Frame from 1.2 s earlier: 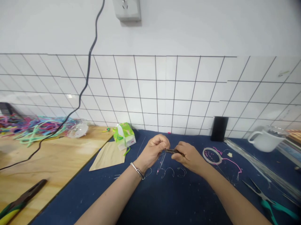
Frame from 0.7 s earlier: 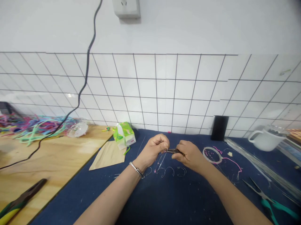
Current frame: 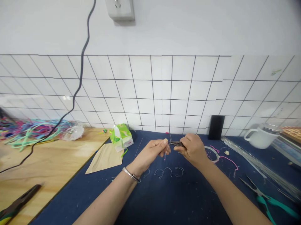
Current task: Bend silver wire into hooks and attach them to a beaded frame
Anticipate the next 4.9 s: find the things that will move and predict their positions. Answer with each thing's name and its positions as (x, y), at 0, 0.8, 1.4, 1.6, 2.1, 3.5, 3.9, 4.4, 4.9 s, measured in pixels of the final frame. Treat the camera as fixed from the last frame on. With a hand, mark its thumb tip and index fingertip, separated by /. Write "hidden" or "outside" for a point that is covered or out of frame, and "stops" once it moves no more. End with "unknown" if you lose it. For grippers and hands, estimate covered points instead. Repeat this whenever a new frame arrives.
left hand: (167, 140)/(169, 152) (165, 140)/(166, 143) (167, 142)/(169, 138) (170, 146)/(174, 141) (168, 143)/(165, 142) (163, 139)/(165, 142) (162, 138)/(164, 141) (164, 139)/(164, 140) (162, 138)/(165, 138)
right hand: (175, 148)/(183, 146) (181, 146)/(182, 147) (178, 150)/(180, 147) (177, 151)/(180, 147) (176, 150)/(181, 146) (175, 146)/(184, 144) (176, 146)/(184, 144) (176, 145)/(184, 144) (172, 147)/(179, 149)

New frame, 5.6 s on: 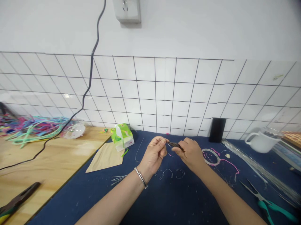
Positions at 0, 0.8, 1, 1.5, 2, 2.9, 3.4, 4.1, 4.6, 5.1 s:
yellow-handled pliers: (179, 146) (179, 146) (179, 147) (180, 146) (180, 146) (181, 146) (179, 150) (179, 153) (178, 158) (180, 152)
beaded silver wire frame: (168, 149) (169, 149) (169, 150) (171, 149) (171, 150) (171, 151) (173, 156) (174, 161) (174, 167) (173, 166)
left hand: (166, 140)/(165, 141) (165, 141)/(165, 143) (165, 141)/(165, 144) (164, 139)/(166, 141) (166, 140)/(167, 142) (166, 140)/(168, 143) (168, 145)/(170, 147) (168, 148)/(174, 148) (168, 151)/(174, 155) (169, 150)/(172, 155)
right hand: (173, 149)/(181, 150) (174, 150)/(182, 150) (174, 150)/(184, 149) (175, 147)/(180, 152) (175, 149)/(181, 150) (176, 150)/(180, 149) (176, 156)/(178, 154) (177, 158)/(176, 160) (179, 161)/(172, 165) unknown

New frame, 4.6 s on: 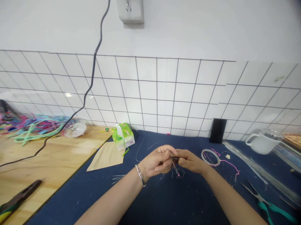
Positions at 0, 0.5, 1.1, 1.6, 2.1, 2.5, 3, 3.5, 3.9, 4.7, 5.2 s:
yellow-handled pliers: (179, 158) (181, 152) (183, 147) (183, 147) (182, 148) (182, 150) (183, 152) (182, 153) (183, 149) (182, 145) (181, 145)
beaded silver wire frame: (175, 167) (174, 166) (174, 148) (174, 149) (173, 153) (173, 157) (173, 161) (173, 162) (173, 155) (169, 148) (168, 147)
left hand: (169, 151)/(175, 155) (170, 150)/(173, 155) (173, 144)/(174, 138) (174, 144)/(172, 141) (173, 146)/(171, 144) (173, 149)/(172, 146) (173, 152)/(173, 148) (174, 154)/(172, 149) (172, 146)/(168, 146) (168, 142)/(163, 145) (167, 141)/(162, 145)

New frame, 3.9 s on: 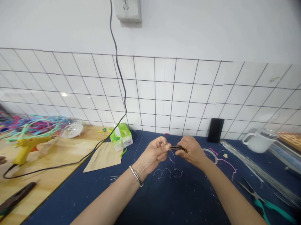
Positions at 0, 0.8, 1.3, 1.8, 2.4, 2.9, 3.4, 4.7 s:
yellow-handled pliers: (181, 148) (180, 144) (179, 144) (179, 145) (181, 146) (181, 149) (180, 153) (185, 143)
beaded silver wire frame: (171, 154) (167, 147) (165, 147) (166, 147) (173, 154) (173, 159) (169, 165) (174, 150)
left hand: (170, 146)/(166, 145) (165, 141)/(161, 144) (165, 141)/(160, 144) (165, 140)/(160, 144) (170, 145)/(166, 144) (170, 148)/(169, 145) (170, 154)/(168, 150) (171, 145)/(171, 139)
right hand: (176, 154)/(178, 149) (175, 148)/(184, 148) (174, 148)/(183, 148) (174, 147)/(184, 147) (177, 149)/(181, 152) (178, 154)/(178, 154) (177, 162)/(179, 154) (180, 146)/(181, 148)

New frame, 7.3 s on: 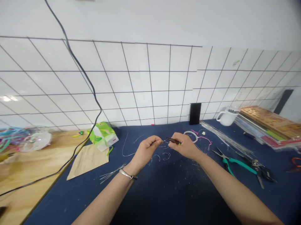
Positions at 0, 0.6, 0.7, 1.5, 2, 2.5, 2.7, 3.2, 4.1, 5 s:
yellow-handled pliers: (176, 141) (177, 142) (177, 142) (176, 140) (170, 145) (169, 146) (170, 146) (172, 145) (173, 144) (174, 143)
beaded silver wire frame: (164, 148) (165, 151) (165, 151) (162, 153) (164, 159) (161, 159) (162, 158) (163, 157) (163, 157) (165, 156)
left hand: (161, 141)/(164, 143) (160, 141)/(162, 145) (160, 141)/(162, 144) (157, 138)/(157, 144) (160, 141)/(159, 146) stops
right hand: (171, 144)/(174, 146) (171, 145)/(175, 148) (172, 145)/(175, 147) (173, 141)/(177, 141) (170, 145)/(174, 145) (171, 144)/(175, 145) (172, 144)/(176, 146) (173, 143)/(176, 145) (175, 142)/(174, 139) (175, 141)/(174, 138)

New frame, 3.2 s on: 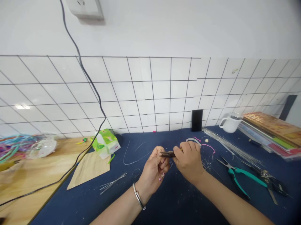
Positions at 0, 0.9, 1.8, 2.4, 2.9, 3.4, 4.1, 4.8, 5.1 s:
yellow-handled pliers: (173, 154) (174, 154) (175, 152) (168, 159) (166, 167) (167, 166) (168, 161) (173, 154) (152, 186)
beaded silver wire frame: (164, 166) (164, 166) (167, 166) (165, 172) (163, 181) (163, 179) (162, 172) (161, 165) (164, 165)
left hand: (163, 150)/(163, 157) (163, 150)/(163, 157) (161, 149)/(162, 156) (162, 151)/(166, 153) (165, 157)/(168, 160) (164, 158)/(168, 162) (164, 154)/(165, 159) (160, 149)/(163, 152) (161, 150)/(164, 152)
right hand: (174, 152)/(177, 153) (177, 151)/(176, 147) (176, 150)/(176, 146) (167, 161)/(171, 164) (166, 173)/(165, 175) (167, 170)/(169, 171) (167, 163)/(174, 166) (174, 156)/(181, 158) (175, 154)/(179, 155)

